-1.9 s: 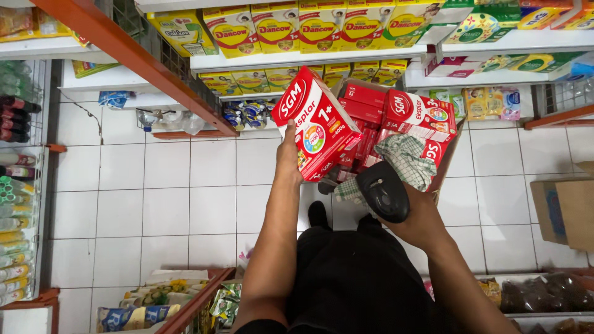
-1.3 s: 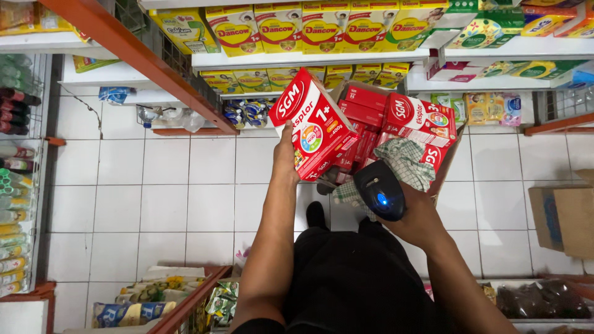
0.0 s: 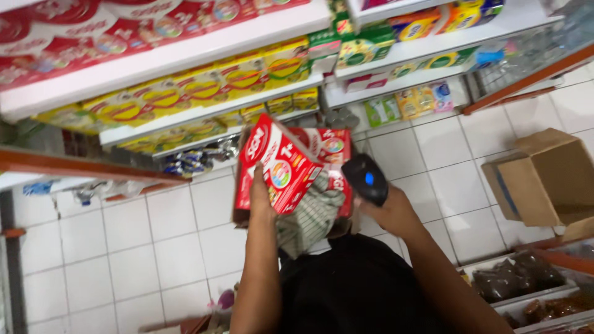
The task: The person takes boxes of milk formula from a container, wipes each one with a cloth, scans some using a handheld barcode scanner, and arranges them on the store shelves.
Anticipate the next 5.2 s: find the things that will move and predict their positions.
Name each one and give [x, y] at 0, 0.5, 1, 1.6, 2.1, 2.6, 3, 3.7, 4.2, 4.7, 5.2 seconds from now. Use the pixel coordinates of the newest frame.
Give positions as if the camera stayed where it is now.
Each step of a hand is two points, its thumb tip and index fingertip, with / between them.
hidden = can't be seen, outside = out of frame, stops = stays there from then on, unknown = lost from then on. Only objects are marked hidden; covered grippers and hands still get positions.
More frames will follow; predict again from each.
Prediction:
red SGM Eksplor 1+ formula box: [280, 164] [276, 182] [275, 201] [282, 195] [301, 154] [284, 169] [243, 182] [218, 180] [247, 178] [287, 111] [290, 54]
black handheld barcode scanner: [366, 181] outside outside outside outside outside hidden hidden hidden hidden hidden
left hand: [257, 163]/[272, 158] [258, 185]/[268, 178] [257, 205]/[267, 201] [263, 201]/[272, 197] [287, 162]/[274, 162] [262, 190]/[257, 177] [217, 218]/[219, 201] [195, 228]/[193, 198] [224, 219]/[215, 191] [257, 155]/[251, 135] [267, 96]/[264, 82]
right hand: [361, 204]/[363, 188] outside outside outside [349, 142]/[329, 139] [313, 181]/[305, 165] [273, 198]/[273, 179] [261, 189]/[255, 178] [265, 201]/[268, 179] [308, 145]/[311, 133] [315, 76]/[315, 71]

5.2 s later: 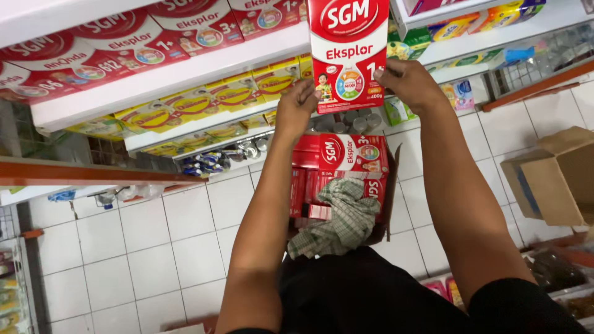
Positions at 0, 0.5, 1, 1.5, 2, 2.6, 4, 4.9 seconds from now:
red SGM Eksplor 1+ formula box: [349, 51] [317, 77] outside [280, 3] [277, 4] outside stops
green and white checked cloth: [340, 218] [340, 218] [340, 218] [340, 218] [340, 218] [340, 218] [408, 234] [439, 175]
left hand: [319, 94]/[314, 79] [300, 108]/[290, 89] [257, 31]/[243, 13] [256, 36]/[240, 16] [251, 37]/[238, 20] [259, 81]/[243, 69] [320, 239]/[318, 236] [347, 198]/[331, 186]
right hand: [376, 76]/[373, 71] [343, 93]/[340, 73] [305, 17]/outside [301, 28]/[304, 6] [297, 30]/[302, 11] [326, 60]/[338, 41] [448, 239]/[455, 239] [492, 146]/[488, 132]

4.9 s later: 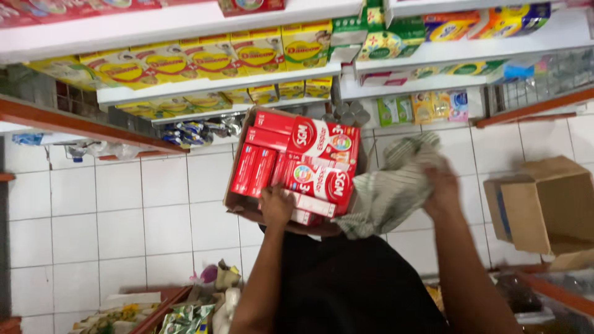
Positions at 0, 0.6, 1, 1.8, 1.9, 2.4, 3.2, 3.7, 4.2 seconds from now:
green and white checked cloth: [392, 188] outside [321, 16] outside [43, 4] outside outside [251, 229] [366, 258]
left hand: [292, 195]/[279, 181] [302, 205]/[283, 192] [290, 199]/[274, 186] [157, 187]/[158, 186] [142, 194]/[144, 195] [147, 206]/[150, 206] [146, 193]/[152, 195] [221, 169]/[225, 168] [287, 144]/[280, 149]
right hand: [427, 166]/[427, 152] [303, 20]/outside [345, 1]/outside [129, 25]/[123, 3] [107, 32]/[100, 10] outside [104, 138]/[110, 133] [305, 264]/[302, 249] [409, 276]/[407, 262]

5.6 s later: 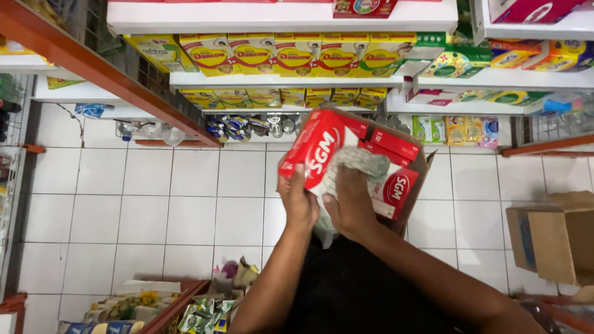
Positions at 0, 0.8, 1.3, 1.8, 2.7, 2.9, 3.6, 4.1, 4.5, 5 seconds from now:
green and white checked cloth: [351, 181] [335, 160] [335, 196] [330, 171] [340, 178] [333, 201] [303, 171] [305, 169] [335, 187] [352, 172]
red SGM Eksplor 3+ formula box: [320, 154] [287, 166] [298, 190] [309, 205] [296, 186] [297, 193] [292, 203] [294, 195] [292, 183] [301, 174]
left hand: [299, 165]/[298, 152] [262, 176]/[260, 164] [263, 173]/[276, 159] [313, 189]/[305, 177] [257, 175]/[253, 167] [250, 157]/[246, 145] [279, 165]/[296, 147] [279, 162]/[295, 142] [253, 172]/[264, 149] [272, 170]/[267, 153]
right hand: [328, 193]/[342, 160] [312, 165]/[325, 138] [324, 174]/[330, 137] [318, 181]/[314, 161] [334, 165]/[327, 157] [316, 215]/[315, 178] [285, 207]/[286, 171] [298, 207]/[296, 172] [316, 177]/[312, 165] [337, 165]/[336, 148]

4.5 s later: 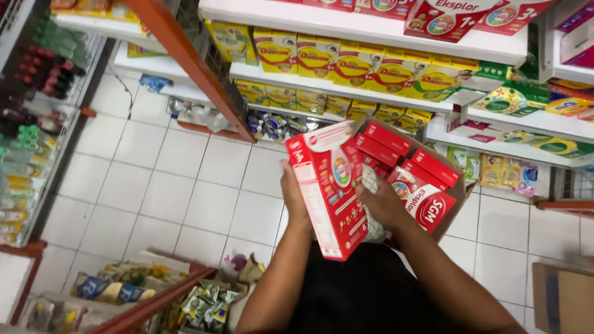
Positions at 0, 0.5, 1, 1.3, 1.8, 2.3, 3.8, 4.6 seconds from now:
green and white checked cloth: [371, 202] [392, 191] [381, 180] [389, 169] [387, 171] [382, 184] [383, 149] [350, 161]
red SGM Eksplor 3+ formula box: [329, 189] [341, 183] [320, 144] [325, 146] [335, 190] [333, 193] [342, 208] [317, 175]
left hand: [302, 168]/[314, 151] [318, 171]/[316, 155] [279, 150]/[297, 127] [278, 153]/[288, 130] [292, 169]/[309, 151] [299, 166]/[317, 157] [334, 184]/[335, 179] [305, 170]/[306, 171]
right hand: [355, 189]/[352, 176] [379, 181]/[380, 166] [353, 212]/[363, 177] [373, 185]/[371, 167] [387, 186]/[370, 167] [378, 214]/[388, 182] [358, 209]/[362, 183] [320, 228]/[325, 202]

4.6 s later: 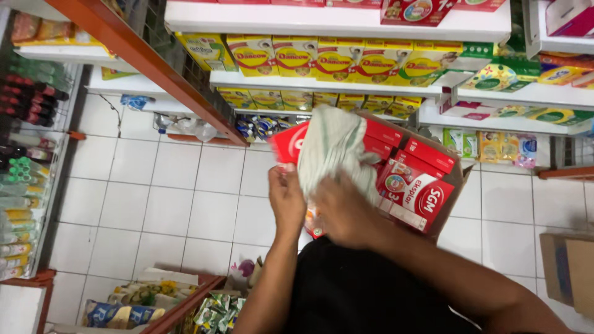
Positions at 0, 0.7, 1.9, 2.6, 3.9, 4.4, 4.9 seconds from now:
black handheld barcode scanner: hidden hidden hidden hidden outside [533, 222] [523, 218]
green and white checked cloth: [335, 153] [376, 130] [392, 164] [436, 178] stops
red SGM Eksplor 3+ formula box: [304, 172] [335, 170] [350, 179] [483, 173] [505, 187] [490, 181] [453, 193]
left hand: [292, 169]/[293, 169] [293, 163]/[298, 154] [330, 173]/[345, 169] [480, 183]/[465, 170] [503, 191]/[486, 183] [481, 186]/[470, 178] [454, 205]/[430, 196]
right hand: [314, 225]/[316, 198] [382, 147]/[373, 128] [417, 169]/[397, 162] [520, 183]/[510, 171] outside [541, 241]/[538, 233] [532, 241]/[525, 227]

